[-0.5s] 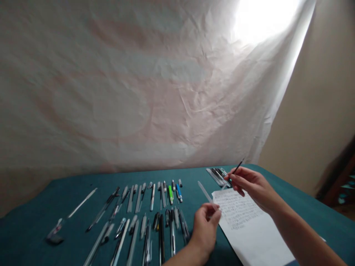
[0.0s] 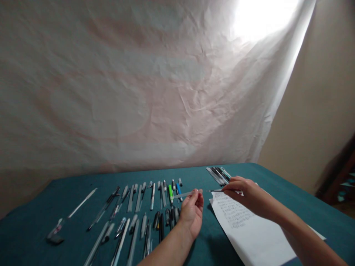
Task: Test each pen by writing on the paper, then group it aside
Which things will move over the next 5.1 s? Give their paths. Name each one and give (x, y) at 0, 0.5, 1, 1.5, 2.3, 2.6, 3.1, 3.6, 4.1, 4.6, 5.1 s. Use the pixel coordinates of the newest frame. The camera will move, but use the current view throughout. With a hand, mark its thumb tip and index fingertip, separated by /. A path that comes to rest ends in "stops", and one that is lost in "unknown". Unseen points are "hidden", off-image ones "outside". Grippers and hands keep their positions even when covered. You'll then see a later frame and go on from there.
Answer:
frosted clear pen barrel: (186, 194) (192, 195) (199, 203) (196, 204) (195, 206) (196, 206) (197, 208) (203, 206) (204, 206) stops
thin black ink refill: (225, 190) (225, 193) (218, 201) (198, 204) (196, 207) (197, 207) (197, 207) (202, 206) (202, 206) hidden hidden
small black pen end plug: (181, 185) (181, 185) (181, 185) (181, 185) (182, 186) (186, 187) (219, 197) (223, 207) (223, 209) stops
left hand: (198, 192)/(196, 192) (203, 195)/(200, 194) (210, 201)/(208, 200) (208, 202)/(206, 201) (209, 204)/(207, 205) (210, 205)/(208, 204) (212, 206)/(210, 204) (215, 206)/(214, 204) (217, 208)/(215, 205) (219, 208)/(218, 206) (220, 209)/(219, 207)
right hand: (225, 192)/(223, 196) (224, 193)/(223, 199) (223, 185)/(220, 188) (220, 162)/(212, 170) (184, 188)/(181, 186) (188, 187)/(185, 187) (221, 201)/(219, 201) (225, 210)/(225, 205) (225, 211)/(224, 209) (226, 210)/(223, 209) (228, 206)/(227, 224)

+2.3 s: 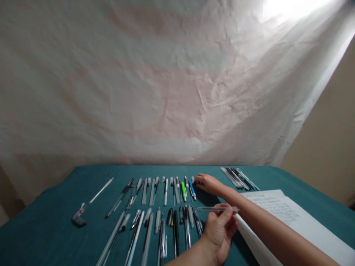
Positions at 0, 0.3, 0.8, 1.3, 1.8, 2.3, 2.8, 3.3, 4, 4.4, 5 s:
frosted clear pen barrel: (217, 209) (217, 209) (217, 209) (221, 208) (222, 209) stops
small black pen end plug: (196, 183) (200, 185) (243, 202) (249, 214) (249, 216) (249, 217) stops
left hand: (230, 208)/(227, 208) (231, 209)/(227, 207) (234, 210)/(230, 208) (237, 211)/(234, 208) (240, 213)/(237, 209) (242, 214)/(240, 211) (244, 215)/(241, 212) stops
right hand: (198, 186)/(195, 184) (203, 186)/(199, 185) (246, 206)/(243, 206) (250, 217)/(249, 211) (250, 219)/(249, 215) (251, 218)/(246, 215) (253, 213)/(251, 232) (252, 219)/(251, 225) (254, 215)/(253, 231) (254, 215)/(253, 230) (251, 218)/(251, 227)

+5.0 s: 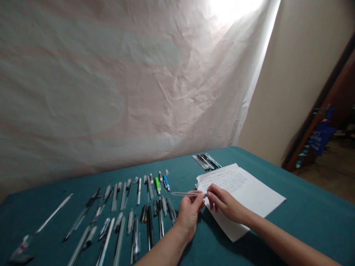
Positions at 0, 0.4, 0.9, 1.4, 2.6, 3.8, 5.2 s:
frosted clear pen barrel: (189, 194) (193, 190) (228, 180) (244, 189) (244, 190) (235, 187) (206, 194)
small black pen end plug: (206, 195) (208, 203) (241, 182) (258, 184) (258, 185) (251, 191) (217, 214)
small translucent pen cap: (167, 172) (167, 172) (167, 172) (167, 172) (167, 172) (167, 172) (193, 191)
left hand: (203, 194)/(202, 193) (205, 193)/(208, 200) (222, 214)/(226, 220) (233, 238)/(229, 225) (233, 240)/(230, 225) (227, 231)/(224, 217) (187, 193)/(192, 191)
right hand: (208, 194)/(210, 201) (211, 192)/(208, 195) (219, 181)/(213, 177) (231, 191)/(232, 195) (232, 193)/(235, 198) (221, 185)/(218, 187) (198, 195)/(194, 187)

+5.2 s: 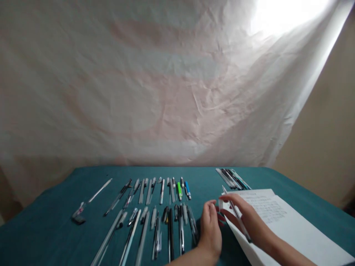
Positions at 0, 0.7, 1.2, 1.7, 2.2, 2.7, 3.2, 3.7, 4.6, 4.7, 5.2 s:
frosted clear pen barrel: (236, 213) (246, 240) (238, 236) (237, 238) (238, 242) (238, 245) (237, 240) (226, 222) (220, 176) (221, 175) (223, 178)
small translucent pen cap: (220, 204) (221, 208) (219, 211) (221, 213) (222, 214) (224, 216) (222, 212) (214, 204) hidden hidden hidden
left hand: (213, 205)/(218, 205) (217, 202)/(216, 202) (216, 202)/(216, 203) (218, 203)/(219, 204) (221, 204)/(221, 205) (221, 205)/(222, 206) (220, 201)/(218, 201) (211, 194)/(209, 193) (220, 207)/(217, 204) (220, 208)/(217, 205) (245, 246)/(252, 246)
right hand: (226, 210)/(221, 200) (239, 233)/(229, 222) (234, 230)/(235, 233) (231, 228)/(226, 228) (231, 230)/(220, 222) (231, 232)/(220, 224) (230, 230)/(219, 221) (232, 231)/(235, 241) (226, 179)/(226, 179) (226, 178)/(227, 179) (206, 196)/(206, 199)

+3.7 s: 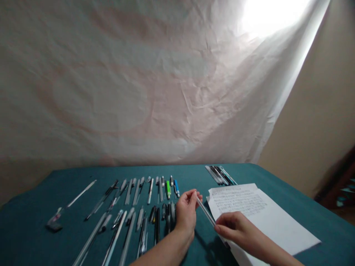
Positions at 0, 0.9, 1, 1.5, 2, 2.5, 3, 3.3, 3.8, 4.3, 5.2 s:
frosted clear pen barrel: (211, 219) (209, 173) (209, 173) (211, 176) stops
clear pen with black grip: (174, 214) (174, 214) (174, 214) (174, 214) (182, 214) (190, 213) (196, 212) (200, 212) (201, 215) (201, 208) (181, 204)
left hand: (197, 192)/(196, 191) (205, 204)/(203, 202) (206, 205)/(203, 202) (227, 240)/(234, 240) (190, 230)/(187, 240) (168, 206)/(174, 210) (172, 207)/(179, 208) (174, 209)/(179, 209) (184, 214)/(185, 211) (196, 208)/(192, 200) (169, 190)/(171, 192)
right hand: (215, 227)/(218, 236) (214, 177)/(214, 177) (213, 175)/(215, 176) (193, 194)/(193, 197) (182, 237)/(177, 234) (192, 225)/(193, 229) (199, 219)/(194, 206) (204, 219)/(199, 207) (210, 222)/(204, 214) (201, 213)/(199, 212) (189, 224)/(190, 234)

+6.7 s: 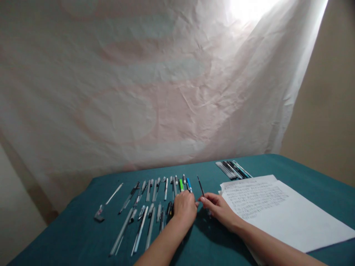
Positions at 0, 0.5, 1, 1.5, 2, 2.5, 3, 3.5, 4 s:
clear pen with black grip: (204, 196) (204, 197) (202, 199) (200, 203) (201, 204) (201, 204) (201, 202) stops
left hand: (198, 203)/(195, 202) (195, 198)/(195, 198) (191, 184)/(191, 178) (186, 179)/(186, 177) (188, 180)/(187, 177) (191, 181)/(188, 178) (194, 182)/(192, 180) (193, 192)/(188, 194) (196, 208)/(191, 204)
right hand: (203, 198)/(203, 207) (202, 199)/(203, 207) (201, 202)/(202, 209) (199, 208)/(203, 216) (198, 208)/(203, 216) (199, 207)/(203, 215) (199, 205)/(203, 214) (200, 205)/(201, 212) (200, 205)/(200, 212)

